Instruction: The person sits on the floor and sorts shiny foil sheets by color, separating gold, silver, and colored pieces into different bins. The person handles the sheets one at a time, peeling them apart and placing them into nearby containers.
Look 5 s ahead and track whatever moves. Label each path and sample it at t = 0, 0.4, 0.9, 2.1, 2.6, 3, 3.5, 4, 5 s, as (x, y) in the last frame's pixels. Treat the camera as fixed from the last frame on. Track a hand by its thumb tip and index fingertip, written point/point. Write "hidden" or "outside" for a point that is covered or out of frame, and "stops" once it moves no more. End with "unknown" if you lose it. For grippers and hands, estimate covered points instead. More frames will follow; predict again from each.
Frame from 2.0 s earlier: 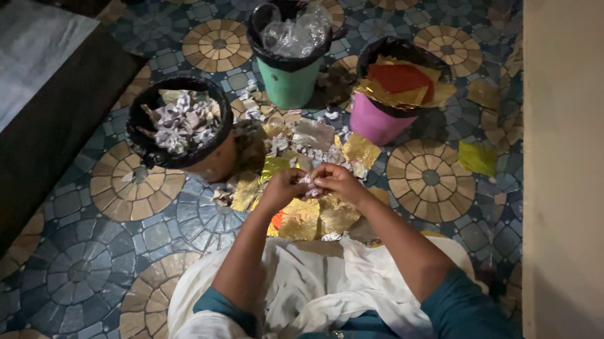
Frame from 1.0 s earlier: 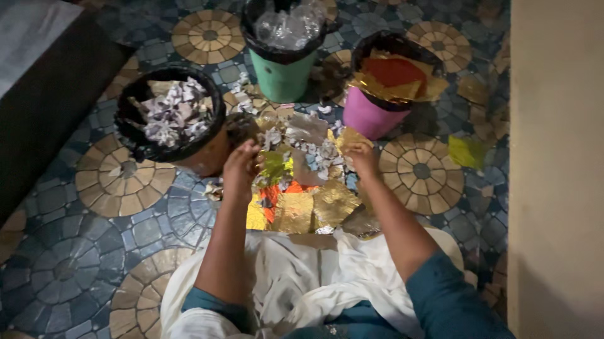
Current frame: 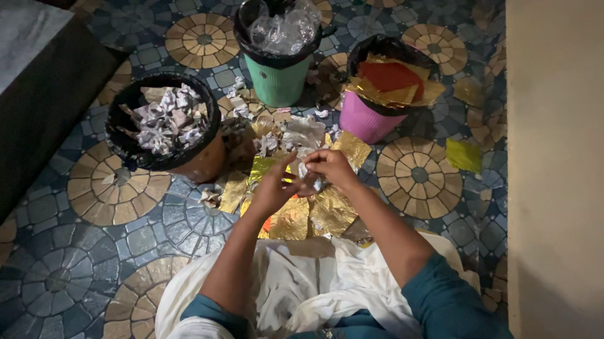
crumpled blue-white paper scrap: hidden hidden (306, 151) (312, 157) (307, 166) (306, 170) (224, 138) hidden hidden
left hand: (299, 186)/(293, 151) (299, 184)/(297, 168) (189, 145)/(185, 133) (297, 176)/(292, 160) (306, 186)/(305, 156) (306, 180)/(308, 166) (221, 145)/(225, 133) (245, 147)/(248, 134) (279, 166)/(286, 166)
right hand: (310, 166)/(306, 162) (307, 180)/(298, 177) (326, 152)/(322, 151) (321, 166)/(317, 161) (316, 166)/(311, 166) (309, 173)/(305, 167) (315, 164)/(310, 162) (314, 173)/(309, 165) (320, 152)/(317, 150)

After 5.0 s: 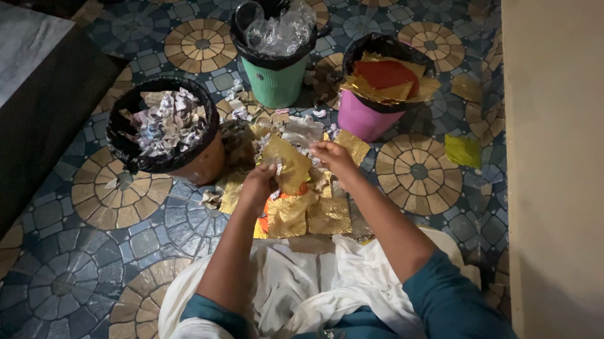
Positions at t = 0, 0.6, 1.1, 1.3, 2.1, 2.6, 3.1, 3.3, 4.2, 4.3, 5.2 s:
gold foil sheet with silver back: (286, 165) (377, 98) (403, 73) (400, 74) (400, 74) (400, 74) hidden hidden hidden hidden hidden
yellow-green foil sheet: (254, 170) (254, 170) (254, 170) (254, 170) (286, 167) (362, 96) (391, 75) (388, 80) (386, 79) (390, 72) (390, 72)
left hand: (274, 166)/(280, 166) (279, 173)/(276, 163) (282, 176)/(282, 169) (282, 178)/(280, 168) (284, 172)/(261, 149) (272, 174)/(269, 167) (275, 185)/(274, 173) (281, 190)/(279, 177) (252, 183)/(242, 171) (250, 184)/(241, 173) (265, 177)/(267, 165)
right hand: (313, 150)/(311, 148) (394, 106)/(407, 101) (390, 101)/(406, 83) (377, 108)/(391, 89) (307, 165)/(306, 160) (382, 113)/(387, 94) (399, 103)/(411, 82) (392, 113)/(404, 94) (399, 104)/(420, 84) (394, 108)/(411, 85) (301, 176)/(295, 167)

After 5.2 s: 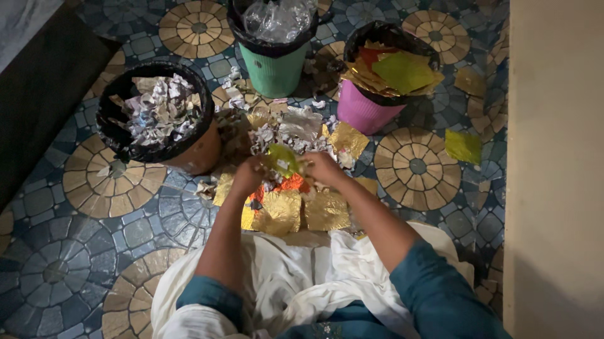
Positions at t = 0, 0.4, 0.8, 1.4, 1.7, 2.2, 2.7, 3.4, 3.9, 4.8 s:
crinkled yellow-green foil sheet: (282, 160) (280, 157) (292, 160) (286, 164) (287, 180) (286, 186) (275, 180) (282, 187) (272, 177) (285, 169)
gold foil sheet: hidden (311, 153) (302, 141) (338, 97) (381, 76) (405, 75) (409, 72) (402, 64) stops
left hand: (264, 171)/(266, 160) (283, 167)/(271, 147) (274, 161)/(271, 157) (272, 159)/(272, 148) (270, 168)/(271, 155) (282, 198)/(278, 179) (295, 220)/(290, 177) (269, 181)/(272, 154) (283, 195)/(293, 192) (281, 164)/(283, 161)
right hand: (301, 172)/(295, 162) (318, 143)/(319, 136) (312, 141)/(309, 139) (356, 112)/(357, 96) (381, 101)/(399, 74) (387, 104)/(405, 80) (385, 102)/(397, 90) (352, 111)/(353, 104) (312, 173)/(304, 161) (308, 170)/(302, 143)

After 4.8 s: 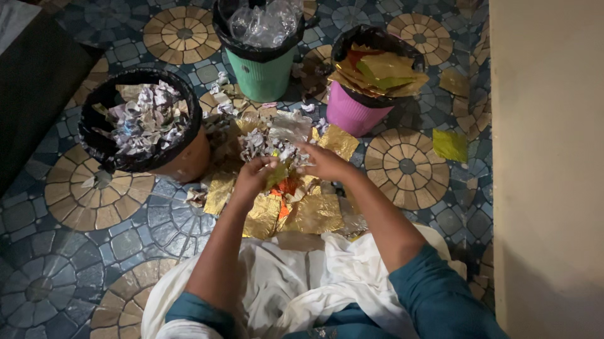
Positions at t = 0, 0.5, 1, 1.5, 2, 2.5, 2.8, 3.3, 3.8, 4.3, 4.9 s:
crinkled yellow-green foil sheet: (277, 172) (289, 167) (335, 150) (379, 63) stops
gold foil sheet: hidden hidden hidden hidden (272, 183) (278, 164) (284, 151) (287, 151) (301, 145) (396, 83) (390, 72)
left hand: (273, 167)/(274, 165) (270, 172)/(262, 146) (264, 188)/(268, 178) (281, 215)/(278, 197) (258, 170)/(257, 156) (259, 157)/(256, 143) (251, 149)/(261, 156) (271, 159)/(275, 159) (286, 178)/(283, 171) (279, 178)/(275, 175) (280, 178)/(275, 176)
right hand: (299, 173)/(293, 146) (305, 158)/(303, 145) (346, 144)/(332, 135) (378, 104)/(398, 74) (378, 104)/(410, 77) (288, 187)/(277, 139) (301, 152)/(302, 146) (301, 155)/(306, 123) (321, 129)/(321, 127) (404, 102)/(399, 102) (364, 110)/(380, 88)

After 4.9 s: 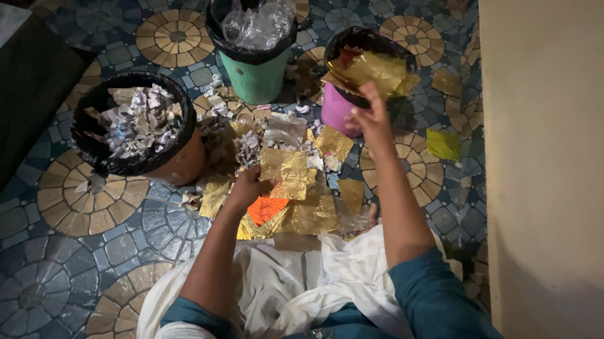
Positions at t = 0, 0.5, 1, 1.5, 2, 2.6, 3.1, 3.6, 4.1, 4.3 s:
gold foil sheet: (284, 173) (282, 173) (281, 168) (307, 105) (382, 69) stops
gold foil sheet: (311, 215) (311, 215) (311, 215) (311, 215) (311, 215) (311, 215) (314, 213) (318, 166) (307, 171) (301, 185)
orange-red foil sheet: (267, 209) (267, 209) (267, 209) (267, 209) (267, 209) (267, 209) (270, 203) (271, 188) (265, 172) (262, 173)
left hand: (275, 181)/(270, 179) (273, 181)/(272, 176) (272, 177)/(272, 171) (268, 170)/(272, 164) (270, 174)/(273, 167) (268, 175)/(272, 167) (259, 195)/(269, 194) (276, 194)/(281, 190) (252, 168)/(245, 153) (252, 162)/(249, 156)
right hand: (357, 111)/(373, 88) (359, 110)/(376, 83) (345, 109)/(350, 95) (327, 124)/(327, 112) (377, 103)/(391, 85) (355, 109)/(396, 90) (326, 203)/(323, 202) (325, 156)/(325, 152) (314, 155)/(308, 143) (306, 165)/(305, 162)

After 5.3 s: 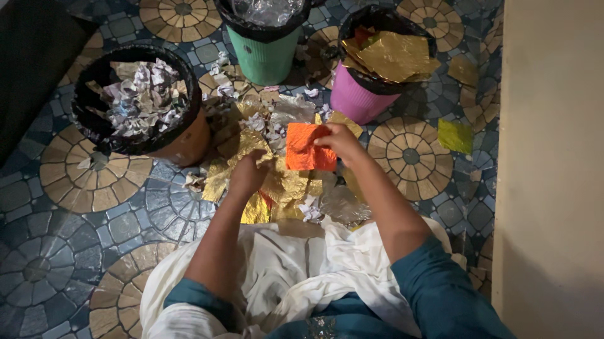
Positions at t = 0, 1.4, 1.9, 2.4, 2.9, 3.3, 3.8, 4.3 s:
orange-red foil sheet: (311, 147) (295, 168) (290, 151) (387, 61) (397, 62) stops
gold foil sheet: (251, 148) (251, 148) (251, 148) (251, 148) (251, 148) (253, 143) (296, 159) (318, 127)
left hand: (269, 164)/(264, 151) (284, 169)/(283, 165) (275, 160)/(275, 146) (257, 154)/(253, 143) (256, 180)/(268, 178) (258, 159)/(262, 151) (286, 172)/(300, 166) (290, 174)/(299, 166)
right hand: (316, 142)/(314, 133) (296, 166)/(291, 141) (305, 147)/(299, 136) (385, 96)/(400, 69) (388, 88)/(414, 66) (361, 96)/(366, 83) (300, 142)/(303, 116) (338, 116)/(340, 107)

